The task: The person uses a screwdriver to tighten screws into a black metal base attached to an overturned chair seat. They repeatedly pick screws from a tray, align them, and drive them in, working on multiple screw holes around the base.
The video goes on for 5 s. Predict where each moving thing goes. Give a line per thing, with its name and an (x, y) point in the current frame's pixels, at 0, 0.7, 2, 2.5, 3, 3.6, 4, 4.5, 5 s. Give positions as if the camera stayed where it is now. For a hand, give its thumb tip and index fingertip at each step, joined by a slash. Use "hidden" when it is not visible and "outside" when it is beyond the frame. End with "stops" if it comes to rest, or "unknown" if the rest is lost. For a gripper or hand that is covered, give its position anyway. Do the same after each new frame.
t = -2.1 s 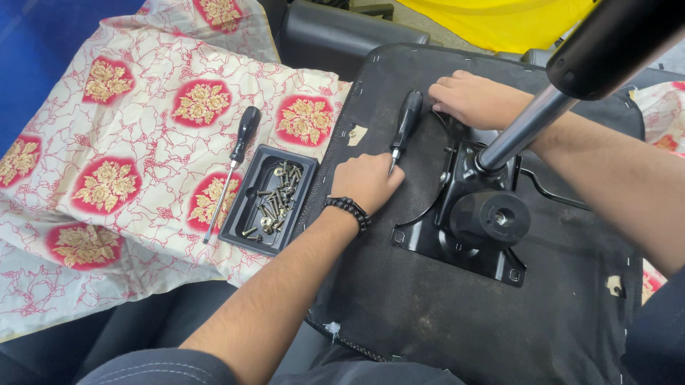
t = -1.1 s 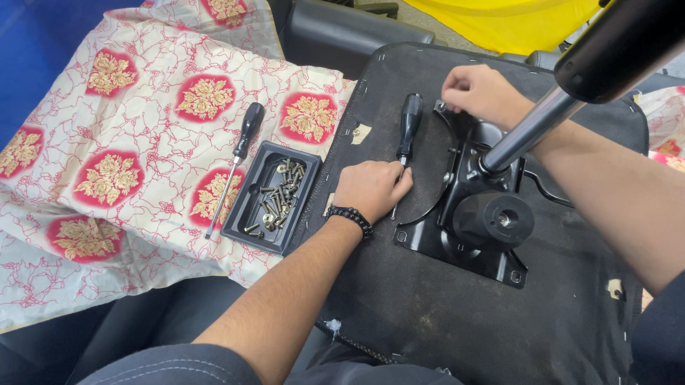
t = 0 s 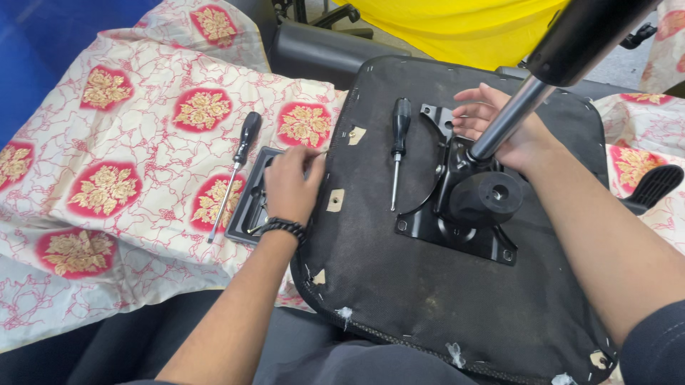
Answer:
black-handled screwdriver: (398, 148) (398, 148) (529, 158) (592, 201) outside (631, 107) (629, 96) (622, 86) (621, 84)
left hand: (321, 160)/(316, 161) (333, 164)/(329, 162) (519, 162)/(485, 177) (590, 212)/(547, 210) (545, 154)/(523, 153) (577, 81)/(543, 43) (576, 88)/(546, 101) (581, 98)/(545, 112) (626, 42)/(586, 5)
right hand: (484, 85)/(461, 98) (594, 136)/(573, 141) (547, 151)/(542, 181) (567, 167)/(559, 191) (677, 138)/(652, 141) (608, 92)/(588, 103) (608, 84)/(591, 97) (594, 79)/(584, 91) (587, 82)/(576, 93)

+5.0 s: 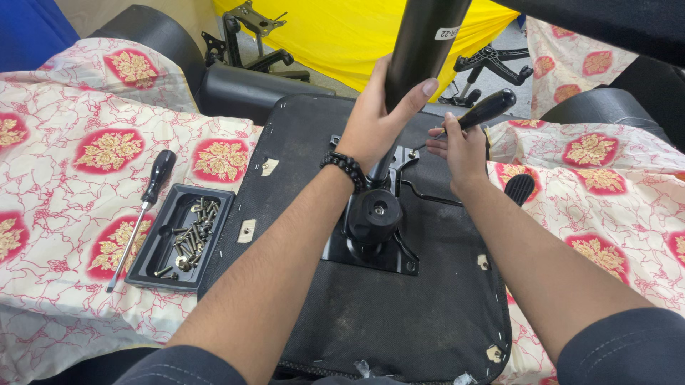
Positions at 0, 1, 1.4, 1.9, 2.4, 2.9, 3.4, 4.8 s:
black-handled screwdriver: (471, 118) (469, 112) (469, 106) (472, 108) (448, 102) (441, 98) (445, 89) (432, 193)
left hand: (430, 87)/(411, 57) (423, 93)/(399, 70) (366, 95)/(390, 113) (400, 149)/(401, 141) (408, 152)/(416, 143) (413, 149)/(410, 143) (411, 151)/(410, 145) (403, 154)/(403, 149)
right hand: (451, 116)/(447, 125) (449, 111)/(445, 120) (451, 105)/(446, 116) (454, 106)/(448, 116) (432, 110)/(427, 116) (423, 108)/(429, 98) (433, 100)/(443, 87) (428, 171)/(448, 152)

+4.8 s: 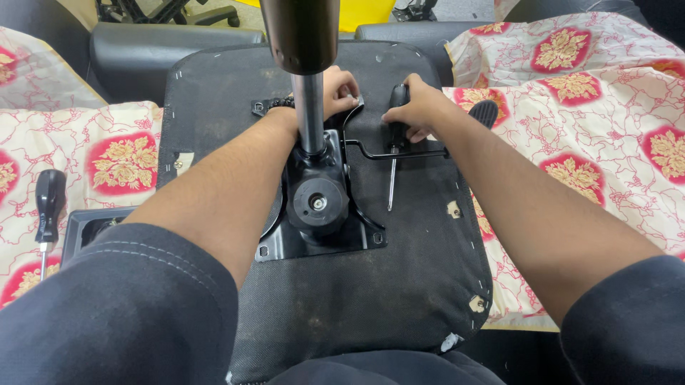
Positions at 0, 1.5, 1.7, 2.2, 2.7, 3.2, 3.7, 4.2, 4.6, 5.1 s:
left hand: (354, 101)/(354, 94) (330, 99)/(333, 96) stops
right hand: (387, 115)/(407, 86) (354, 86)/(364, 75) (360, 91)/(364, 83) (358, 90)/(349, 80) (359, 87)/(369, 79) (365, 93)/(364, 86) (362, 85)/(369, 73) (362, 87)/(369, 78) (360, 90)/(372, 79) (362, 91)/(372, 86)

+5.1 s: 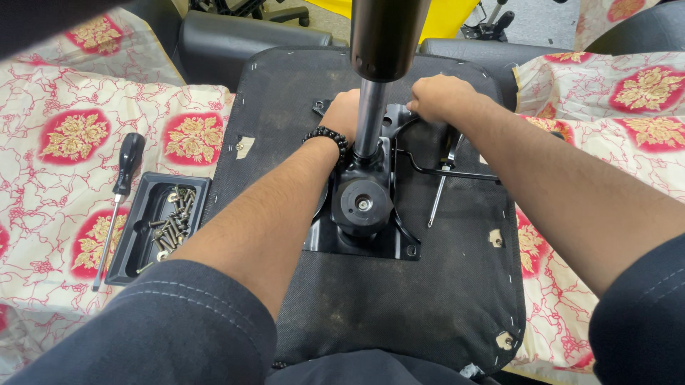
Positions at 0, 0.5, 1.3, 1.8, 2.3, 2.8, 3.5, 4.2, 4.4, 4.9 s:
black-handled screwdriver: (448, 160) (448, 160) (448, 160) (461, 146) (482, 126) (506, 167) (494, 180) (493, 166) (475, 194) (402, 166)
metal screw: hidden (415, 112) (329, 94) hidden hidden hidden hidden hidden hidden hidden
left hand: (379, 111)/(379, 110) (377, 112)/(377, 113) (324, 93)/(326, 107) (176, 220)/(168, 221) (160, 225)/(158, 219) (149, 230)/(147, 221) (177, 213)/(171, 210) (154, 195)/(150, 192) (144, 192)/(142, 188) (213, 216)/(211, 199)
right hand: (410, 108)/(420, 104) (414, 106)/(413, 97) (399, 94)/(392, 101) (430, 172)/(421, 185) (432, 174)/(456, 171) (439, 195)/(452, 182) (428, 219)/(429, 210) (423, 213)/(421, 212) (381, 235)/(378, 238) (257, 214)/(246, 222)

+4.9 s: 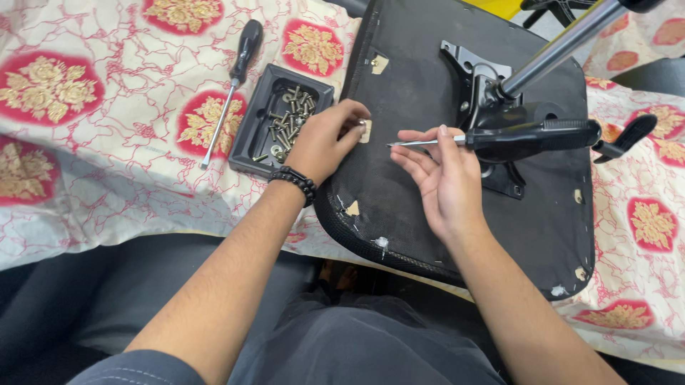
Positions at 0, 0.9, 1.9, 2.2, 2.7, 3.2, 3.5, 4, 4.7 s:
black-handled screwdriver: (492, 139) (452, 65) (425, 62) (411, 63) (442, 53) (439, 40) (432, 45) (437, 51) (436, 52)
right hand: (448, 129)/(428, 136) (404, 83)/(392, 98) (378, 89)/(380, 97) (376, 95)/(404, 54) (424, 51)/(419, 28) (431, 35)/(435, 22) (418, 41)/(438, 21) (420, 51)/(439, 32) (418, 51)/(431, 43)

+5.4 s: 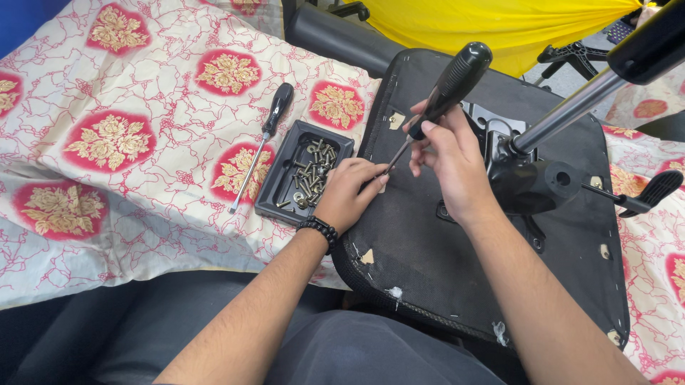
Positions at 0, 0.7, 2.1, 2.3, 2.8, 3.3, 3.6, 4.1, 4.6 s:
black-handled screwdriver: (433, 110) (436, 113) (422, 126) (427, 130) (430, 130) (416, 121) (418, 126) (421, 133) (427, 131)
metal screw: (383, 174) hidden hidden hidden hidden (385, 188) hidden hidden hidden
left hand: (386, 182)/(387, 167) (396, 172)/(395, 160) (397, 174)/(400, 159) (402, 176)/(398, 163) (401, 171)/(399, 160) (400, 170)/(399, 161) (401, 174)/(399, 158) (409, 171)/(405, 159) (407, 167)/(404, 162)
right hand: (425, 125)/(421, 108) (421, 133)/(430, 111) (414, 146)/(410, 123) (401, 145)/(417, 121) (405, 143)/(419, 120) (408, 145)/(416, 113) (407, 146)/(416, 117) (405, 145)/(427, 105) (404, 137)/(426, 96)

